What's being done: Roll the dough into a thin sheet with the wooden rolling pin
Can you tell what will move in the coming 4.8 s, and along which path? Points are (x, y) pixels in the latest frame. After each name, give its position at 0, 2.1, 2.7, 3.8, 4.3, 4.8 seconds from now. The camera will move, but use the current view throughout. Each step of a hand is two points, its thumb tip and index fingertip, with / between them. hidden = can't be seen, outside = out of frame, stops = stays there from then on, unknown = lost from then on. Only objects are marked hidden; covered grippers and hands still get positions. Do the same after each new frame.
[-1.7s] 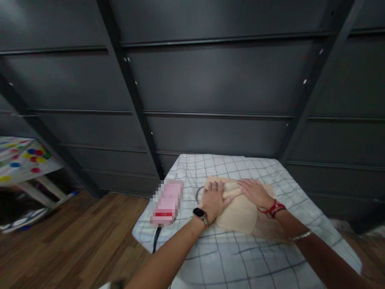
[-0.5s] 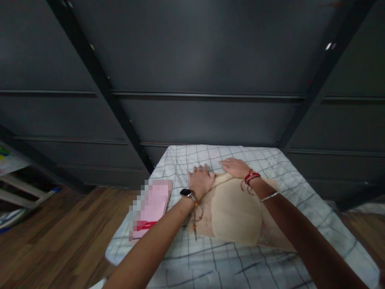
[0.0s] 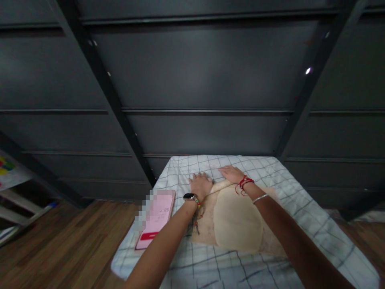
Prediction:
wooden rolling pin: (219, 186) (225, 185) (232, 200) (240, 188) (241, 188) (237, 203)
left hand: (209, 179)/(205, 177) (213, 177)/(209, 173) (226, 207)/(221, 191) (228, 174)/(226, 167) (228, 175)/(228, 174) (227, 201)/(232, 196)
right hand: (222, 173)/(219, 172) (228, 173)/(225, 173) (241, 203)/(238, 194) (246, 176)/(247, 179) (244, 178)/(243, 180) (246, 205)/(243, 190)

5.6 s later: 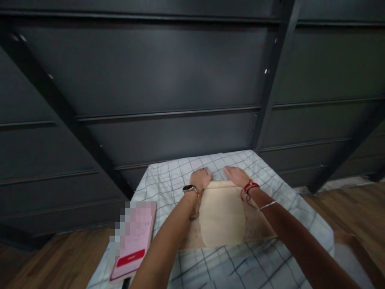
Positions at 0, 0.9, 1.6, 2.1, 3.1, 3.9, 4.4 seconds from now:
wooden rolling pin: (221, 184) (222, 188) (232, 192) (233, 184) (226, 211) (218, 194) (220, 207)
right hand: (224, 171)/(224, 172) (224, 180)/(223, 175) (236, 192)/(237, 184) (240, 178)/(239, 178) (236, 221)/(228, 205) (225, 185)/(221, 178) (230, 206)/(228, 202)

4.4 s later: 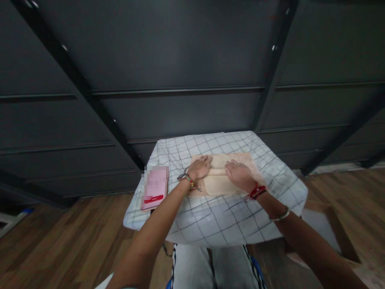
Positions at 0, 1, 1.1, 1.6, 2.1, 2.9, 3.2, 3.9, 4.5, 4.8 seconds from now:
wooden rolling pin: (218, 172) (218, 172) (218, 170) (218, 170) (213, 177) (210, 183) (211, 181) (213, 171) (211, 182) (214, 186)
right hand: (227, 170)/(226, 168) (225, 169)/(225, 165) (224, 165)/(224, 161) (221, 165)/(220, 163) (220, 180)/(218, 177) (219, 194)/(214, 184) (221, 186)/(216, 180) (219, 162)/(215, 160) (222, 186)/(217, 178) (229, 194)/(218, 184)

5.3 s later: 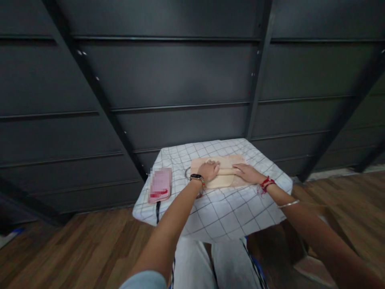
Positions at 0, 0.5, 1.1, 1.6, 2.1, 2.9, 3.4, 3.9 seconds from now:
left hand: (219, 166)/(219, 163) (217, 160)/(218, 157) (219, 165)/(220, 164) (217, 157)/(218, 155) (217, 156)/(218, 157) (216, 157)/(217, 157) (218, 157)/(218, 155) (220, 161)/(222, 158)
right hand: (236, 171)/(231, 166) (231, 160)/(231, 154) (236, 169)/(233, 167) (232, 160)/(230, 155) unknown

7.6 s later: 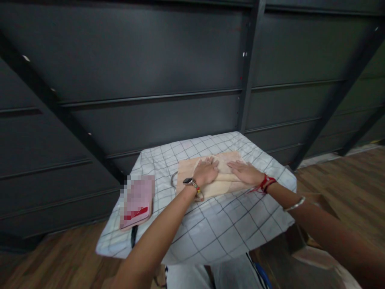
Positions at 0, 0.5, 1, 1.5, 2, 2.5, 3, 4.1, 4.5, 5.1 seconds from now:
wooden rolling pin: (226, 177) (227, 182) (227, 183) (228, 179) (229, 183) (227, 179) (229, 186) (218, 180) (211, 176) (209, 169)
left hand: (217, 171)/(218, 166) (218, 172)/(220, 168) (219, 174)/(220, 170) (219, 174)/(220, 169) (220, 176)/(221, 169) (219, 175)/(220, 169) (220, 178)/(222, 171) (210, 178)/(207, 166) (197, 171)/(197, 161) (196, 162)/(194, 155)
right hand: (235, 173)/(227, 169) (235, 175)/(227, 169) (236, 177)/(228, 170) (235, 176)/(229, 170) (234, 175)/(226, 169) (234, 174)/(227, 168) (235, 177)/(227, 170) (224, 184)/(223, 177) (218, 168)/(215, 165) (215, 159)/(212, 157)

